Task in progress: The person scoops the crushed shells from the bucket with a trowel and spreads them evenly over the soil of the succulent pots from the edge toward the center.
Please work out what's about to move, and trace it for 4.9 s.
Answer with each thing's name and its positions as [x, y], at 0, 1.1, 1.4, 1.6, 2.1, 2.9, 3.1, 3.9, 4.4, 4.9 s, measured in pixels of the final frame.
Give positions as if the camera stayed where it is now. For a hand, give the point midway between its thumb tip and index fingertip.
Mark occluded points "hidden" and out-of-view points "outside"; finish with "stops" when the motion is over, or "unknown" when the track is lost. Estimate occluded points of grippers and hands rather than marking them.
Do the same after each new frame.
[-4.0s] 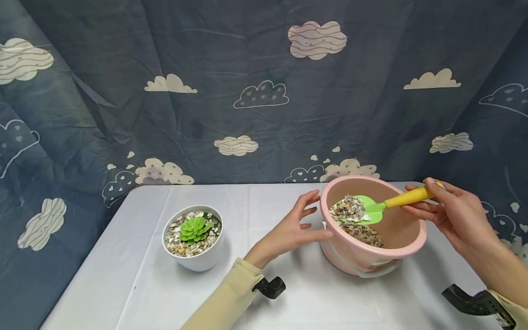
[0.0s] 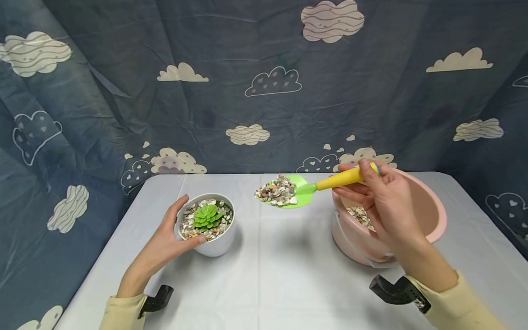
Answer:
green trowel with yellow handle: [316, 186] [278, 192] [268, 191] [263, 189] [258, 188] [251, 187] stops
right hand: [363, 165] [320, 170] [310, 169] [304, 169] [295, 168] [283, 170] stops

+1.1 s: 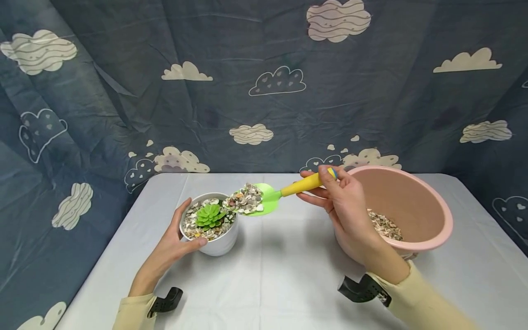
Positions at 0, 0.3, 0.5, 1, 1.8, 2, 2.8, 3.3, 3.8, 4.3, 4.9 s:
green trowel with yellow handle: [281, 192] [272, 191] [267, 189] [261, 188] [255, 187] [253, 187] [252, 187] [255, 186] [253, 185] [252, 185] [257, 186]
right hand: [324, 171] [314, 170] [308, 169] [299, 169] [287, 170] [285, 170] [285, 171] [288, 167] [285, 167] [284, 169] [292, 168]

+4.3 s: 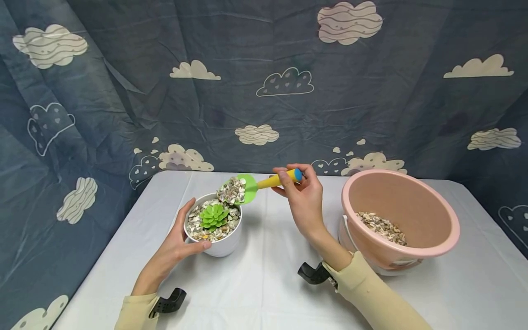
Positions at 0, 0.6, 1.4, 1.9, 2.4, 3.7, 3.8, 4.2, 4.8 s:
green trowel with yellow handle: [257, 185] [263, 186] [264, 186] [263, 186] [267, 188] [266, 193] [266, 193] [266, 194] [263, 196]
right hand: [290, 171] [298, 170] [294, 168] [292, 165] [300, 165] [296, 171] [295, 171] [294, 172] [288, 176]

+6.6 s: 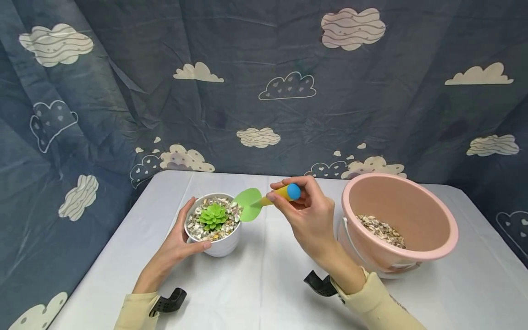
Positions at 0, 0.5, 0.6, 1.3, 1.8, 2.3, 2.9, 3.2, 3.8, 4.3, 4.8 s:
green trowel with yellow handle: [262, 203] [261, 203] [261, 203] [271, 193] [274, 196] [296, 197] [358, 183] [388, 177] [434, 183] [428, 202] [410, 211]
right hand: [283, 192] [282, 197] [284, 198] [300, 184] [314, 186] [347, 187] [428, 172] [460, 164] [507, 163] [481, 171] [445, 177]

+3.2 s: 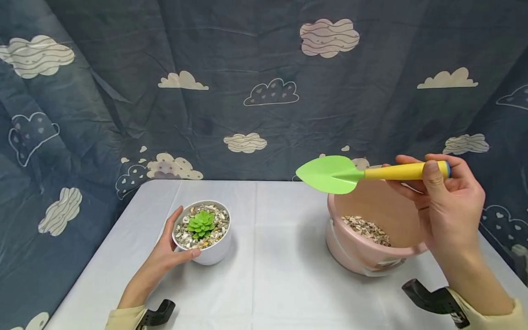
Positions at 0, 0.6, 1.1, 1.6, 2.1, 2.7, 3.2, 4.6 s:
green trowel with yellow handle: [367, 174] [409, 178] [405, 197] [390, 206] [380, 221] [375, 221] [368, 221] [366, 219]
right hand: [429, 160] [469, 156] [449, 165] [419, 172] [392, 184] [387, 183] [383, 183] [379, 181]

